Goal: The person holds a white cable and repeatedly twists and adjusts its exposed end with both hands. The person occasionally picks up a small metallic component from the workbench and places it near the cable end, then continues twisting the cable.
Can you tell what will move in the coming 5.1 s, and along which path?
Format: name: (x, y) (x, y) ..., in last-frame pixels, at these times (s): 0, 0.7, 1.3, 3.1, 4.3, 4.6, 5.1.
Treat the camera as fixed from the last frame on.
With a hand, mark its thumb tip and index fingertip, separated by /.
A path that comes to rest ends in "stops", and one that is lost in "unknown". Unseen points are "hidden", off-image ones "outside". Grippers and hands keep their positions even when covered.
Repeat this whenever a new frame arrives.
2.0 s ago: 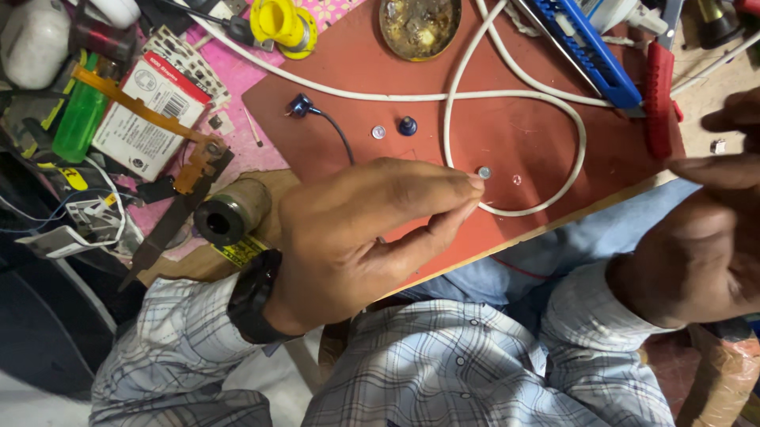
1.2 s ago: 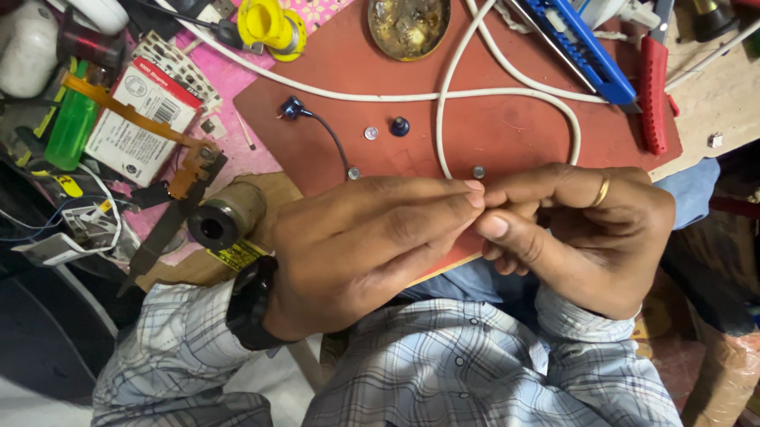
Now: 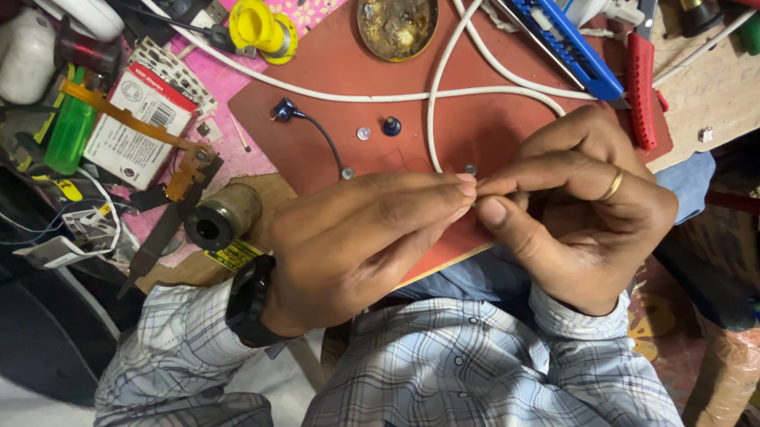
thin metal wire strand: hidden hidden (503, 224) hidden outside outside hidden
left hand: (454, 207)/(460, 183) (472, 219)/(479, 193) (462, 227)/(465, 207) outside outside outside outside
right hand: (474, 196)/(497, 176) (490, 205)/(509, 186) (511, 220)/(529, 209) unknown

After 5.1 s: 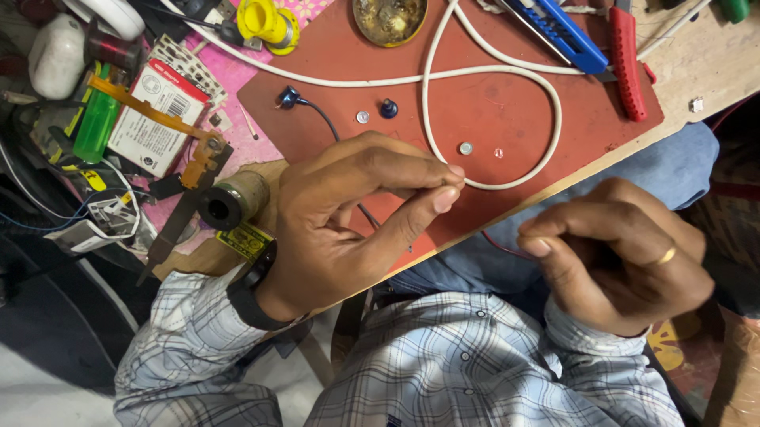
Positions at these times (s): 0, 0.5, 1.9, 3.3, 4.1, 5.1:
thin metal wire strand: hidden hidden hidden hidden (444, 176) (446, 199)
left hand: (443, 196)/(443, 182) (438, 187)/(438, 172) (413, 186)/(404, 173) (412, 166)/(405, 154) (425, 162)/(420, 139) (422, 159)/(417, 137)
right hand: (525, 223)/(552, 208) (622, 260)/(629, 255) (576, 33)/(584, 13) (651, 112)/(675, 80) (462, 178)/(475, 160) (469, 228)/(487, 212)

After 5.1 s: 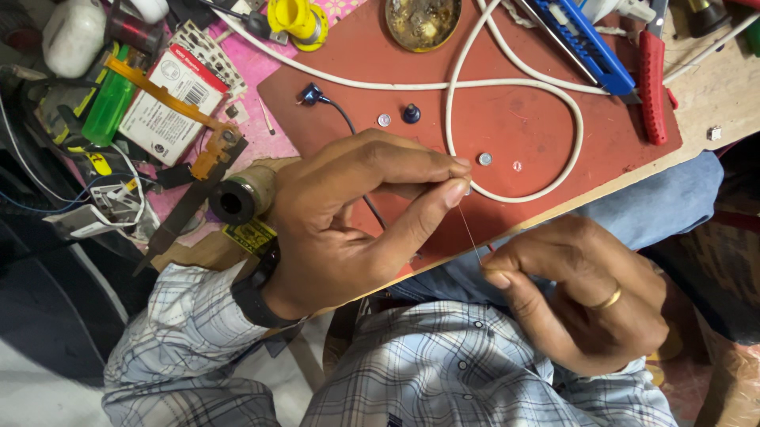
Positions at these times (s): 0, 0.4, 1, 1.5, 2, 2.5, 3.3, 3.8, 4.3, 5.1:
thin metal wire strand: (469, 231) (476, 253) hidden hidden hidden hidden hidden hidden hidden hidden
left hand: (449, 188)/(448, 166) (446, 185)/(447, 165) (448, 185)/(442, 170) (452, 184)/(444, 165) (451, 178)/(441, 163) (450, 176)/(443, 157) (453, 179)/(444, 158) (455, 185)/(443, 167) (459, 193)/(447, 175) (461, 205)/(455, 187)
right hand: (488, 261)/(510, 246) (500, 292)/(521, 276) (550, 198)/(572, 192) (543, 158)/(555, 146) (582, 154)/(575, 133) (479, 204)/(503, 182) (454, 194)/(480, 180) (461, 196)/(486, 178) (471, 196)/(494, 190) (482, 201)/(501, 197)

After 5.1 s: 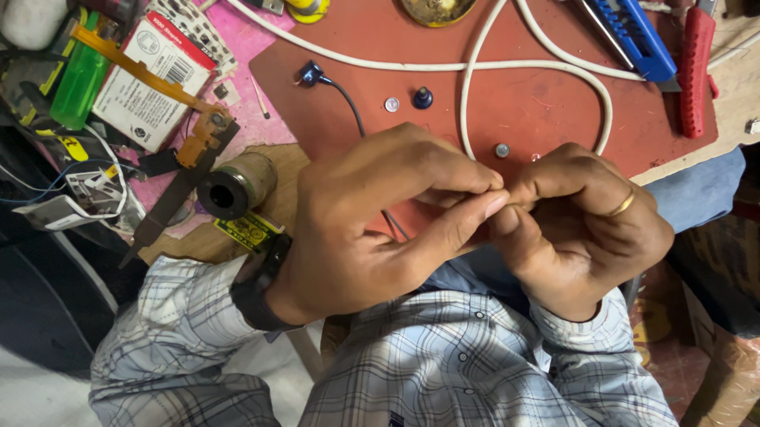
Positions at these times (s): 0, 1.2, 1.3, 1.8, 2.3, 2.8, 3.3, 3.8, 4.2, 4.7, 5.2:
left hand: (490, 200)/(486, 181) (495, 188)/(501, 162) (495, 187)/(499, 160) (497, 187)/(496, 163) (499, 172)/(492, 148) (506, 183)/(503, 164) (510, 194)/(517, 174) (507, 190)/(514, 172) (500, 183)/(506, 163) (503, 188)/(506, 164) (513, 188)/(512, 156)
right hand: (506, 193)/(526, 188) (521, 190)/(542, 184) (519, 194)/(539, 186) (527, 201)/(548, 196) (547, 199)/(561, 199) (553, 193)/(567, 195) (551, 189)/(564, 190) (549, 196)/(568, 194) (556, 200)/(569, 204) (563, 178)/(579, 177) (542, 181)/(573, 184)

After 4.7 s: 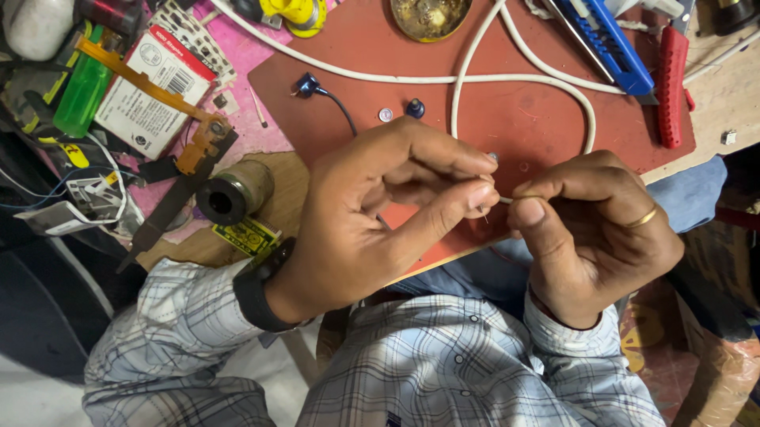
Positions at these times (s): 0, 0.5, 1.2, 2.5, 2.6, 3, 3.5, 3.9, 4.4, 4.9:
right hand: (526, 187)/(541, 186) (509, 189)/(536, 192) (480, 200)/(511, 191) (485, 201)/(512, 191) (476, 207)/(507, 195) (477, 205)/(505, 194) (487, 203)/(526, 190) (485, 196)/(512, 189) (486, 196)/(508, 191) (483, 201)/(505, 196)

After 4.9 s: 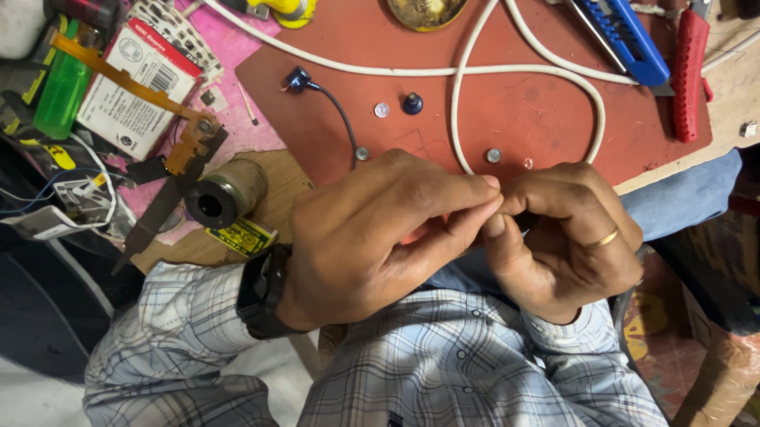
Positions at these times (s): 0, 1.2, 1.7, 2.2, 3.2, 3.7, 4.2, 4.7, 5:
left hand: (495, 202)/(483, 182) (492, 210)/(486, 153) (474, 201)/(486, 174) (467, 191)/(470, 169) (472, 196)/(461, 178) (471, 195)/(461, 173) (472, 194)/(457, 171) (476, 195)/(467, 173) (473, 192)/(463, 169)
right hand: (493, 198)/(517, 191) (492, 192)/(518, 182) (489, 192)/(519, 187) (486, 194)/(511, 191) (482, 205)/(504, 195) (483, 214)/(506, 203) (495, 197)/(521, 194) (495, 186)/(516, 180) (479, 185)/(511, 180)

